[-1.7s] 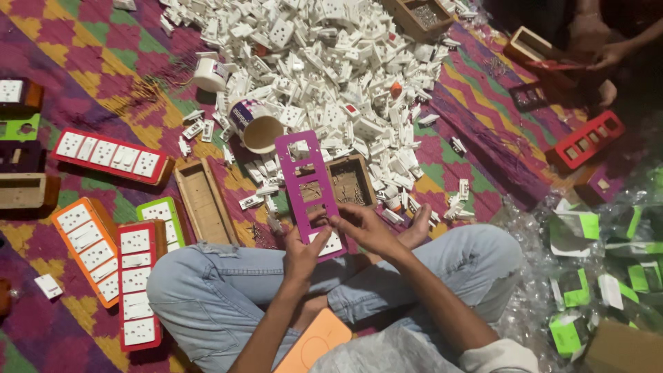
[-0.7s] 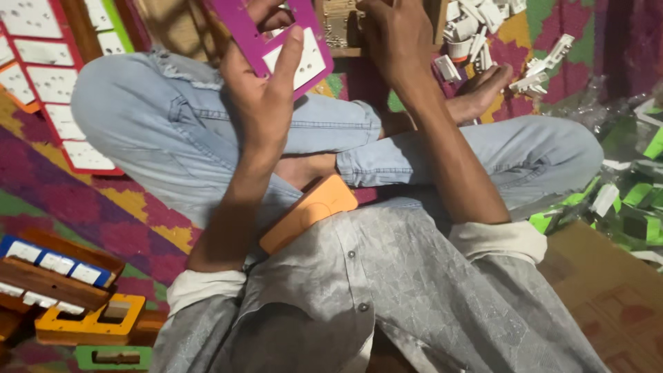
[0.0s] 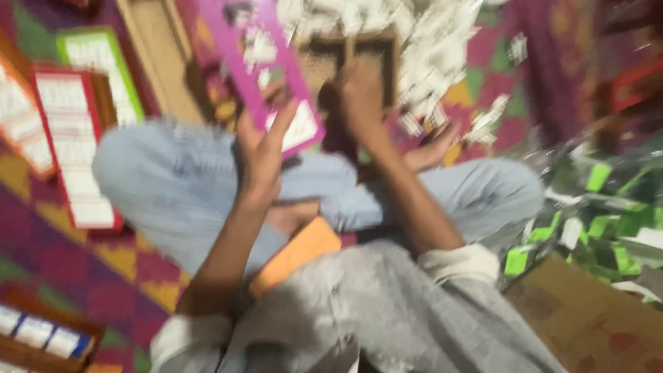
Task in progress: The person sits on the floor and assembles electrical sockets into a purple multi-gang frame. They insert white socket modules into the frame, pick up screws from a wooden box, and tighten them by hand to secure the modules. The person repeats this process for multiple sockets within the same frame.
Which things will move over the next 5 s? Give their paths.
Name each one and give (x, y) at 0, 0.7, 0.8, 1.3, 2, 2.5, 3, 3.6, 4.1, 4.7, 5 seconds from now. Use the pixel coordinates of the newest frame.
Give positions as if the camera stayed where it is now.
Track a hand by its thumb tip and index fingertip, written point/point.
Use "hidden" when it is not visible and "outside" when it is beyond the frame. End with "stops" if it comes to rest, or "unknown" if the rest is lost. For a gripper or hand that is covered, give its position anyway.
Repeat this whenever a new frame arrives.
purple multi-gang frame with white socket: (261, 64) (277, 60) (278, 61) (288, 63) (320, 119) (317, 108) (295, 63) (328, 112) (319, 154) (323, 111) (326, 115)
left hand: (292, 108)/(282, 87) (305, 101)/(298, 81) (305, 100)/(299, 80) (311, 106)/(307, 86) (334, 118)/(325, 116) (331, 120)/(323, 107) (323, 114)/(309, 97) (368, 160)/(391, 136) (360, 175)/(392, 150) (358, 139)/(346, 85) (369, 143)/(349, 74)
right hand: (335, 87)/(342, 81) (323, 84)/(327, 83) (324, 84)/(329, 82) (346, 78)/(347, 74) (353, 127)/(353, 125) (340, 132)/(345, 127) (332, 126)/(332, 120) (401, 115)/(393, 112) (390, 120)/(376, 121) (422, 79)/(403, 85) (398, 107)/(400, 94)

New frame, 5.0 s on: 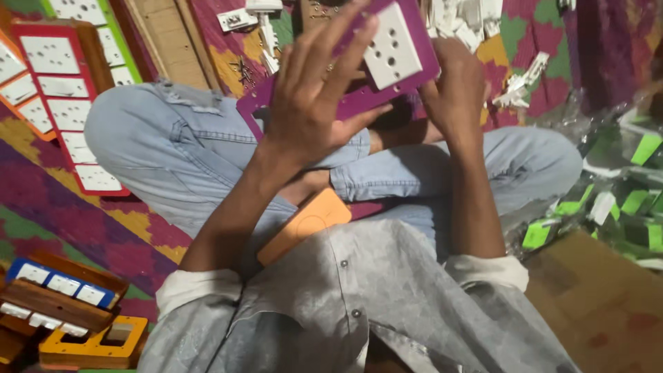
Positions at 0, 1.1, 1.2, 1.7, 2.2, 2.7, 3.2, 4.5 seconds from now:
purple multi-gang frame with white socket: (337, 78) (197, 101) (203, 101) (195, 85) (293, 74) (344, 113) (337, 116) (336, 111)
left hand: (384, 109)/(363, 29) (107, 75)/(147, 61) (114, 67)/(155, 56) (129, 40)/(181, 40) (265, 29)/(312, 13) (324, 74)/(371, 82) (311, 70)/(364, 77) (306, 69)/(356, 79)
right hand: (421, 66)/(423, 50) (276, 62)/(276, 57) (272, 54)/(270, 46) (282, 47)/(281, 42) (384, 39)/(393, 29) (392, 71)/(393, 59) (381, 72)/(386, 60) (367, 79)/(390, 68)

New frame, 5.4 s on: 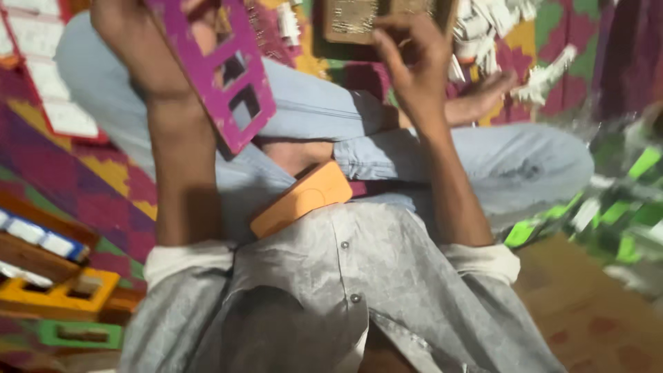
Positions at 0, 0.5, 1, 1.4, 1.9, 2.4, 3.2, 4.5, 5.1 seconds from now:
purple multi-gang frame with white socket: (207, 47) (232, 26) (257, 6) (323, 58) (359, 92) (359, 95) (361, 96) (356, 98) (354, 99)
right hand: (379, 35)/(385, 24) (278, 8)/outside outside (418, 3)/outside (411, 60)/(421, 46) (403, 63)/(418, 48) (404, 61)/(422, 49) (386, 70)/(408, 57) (382, 70)/(407, 53)

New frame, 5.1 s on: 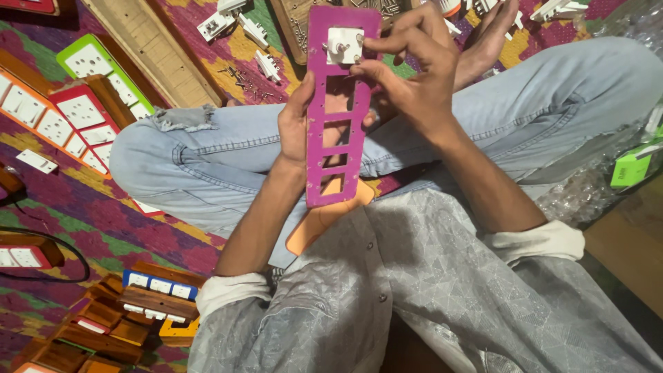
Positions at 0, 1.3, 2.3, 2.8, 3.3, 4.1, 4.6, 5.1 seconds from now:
purple multi-gang frame with white socket: (339, 106) (328, 109) (344, 107) (290, 107) (252, 121) (213, 128) (277, 122) (322, 119)
left hand: (305, 75)/(346, 59) (304, 78)/(337, 60) (334, 101)/(355, 41) (278, 116)/(302, 45) (236, 135)/(262, 71) (153, 127)/(187, 55) (236, 103)/(272, 59) (299, 74)/(335, 64)
right hand: (356, 67)/(371, 42) (393, 24)/(395, 15) (237, 32)/(233, 17) unknown

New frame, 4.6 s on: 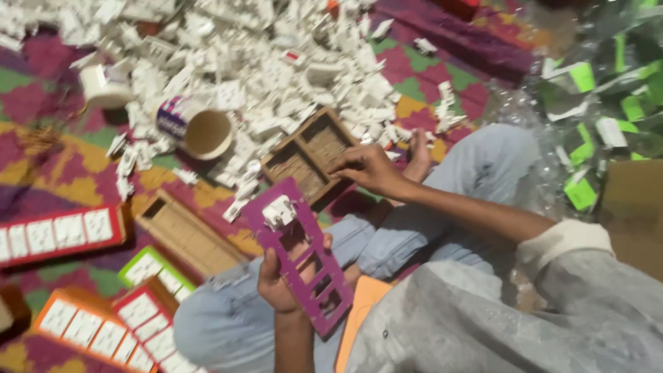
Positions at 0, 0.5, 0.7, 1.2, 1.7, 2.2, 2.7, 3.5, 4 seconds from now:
purple multi-gang frame with white socket: (299, 256) (329, 246) (326, 245) (327, 245) (339, 234) (342, 229) (340, 235) (334, 245) (330, 246)
left hand: (267, 253)/(283, 214) (302, 219)/(325, 204) (297, 219)/(317, 200) (298, 219)/(321, 200) (309, 216)/(338, 202) (314, 214)/(345, 196) (308, 220)/(343, 205) (304, 222)/(327, 204) (292, 218)/(319, 195)
right hand: (334, 176)/(328, 171) (344, 172)/(335, 165) (338, 180)/(332, 173) (333, 193)/(329, 186) (347, 186)/(341, 177) (344, 188)/(349, 174) (347, 188)/(345, 179) (342, 194)/(344, 184) (334, 201)/(333, 189)

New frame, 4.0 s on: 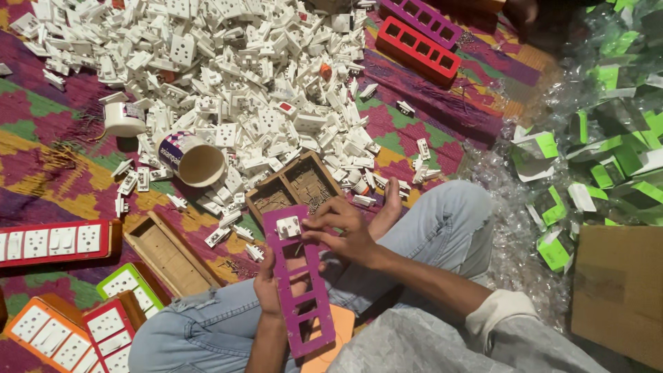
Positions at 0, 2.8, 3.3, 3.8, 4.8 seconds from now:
purple multi-gang frame with white socket: (299, 280) (245, 280) (241, 273) (242, 261) (277, 266)
left hand: (266, 248)/(295, 230) (187, 275)/(227, 255) (192, 263)/(231, 245) (199, 258)/(236, 243) (239, 239)/(271, 223)

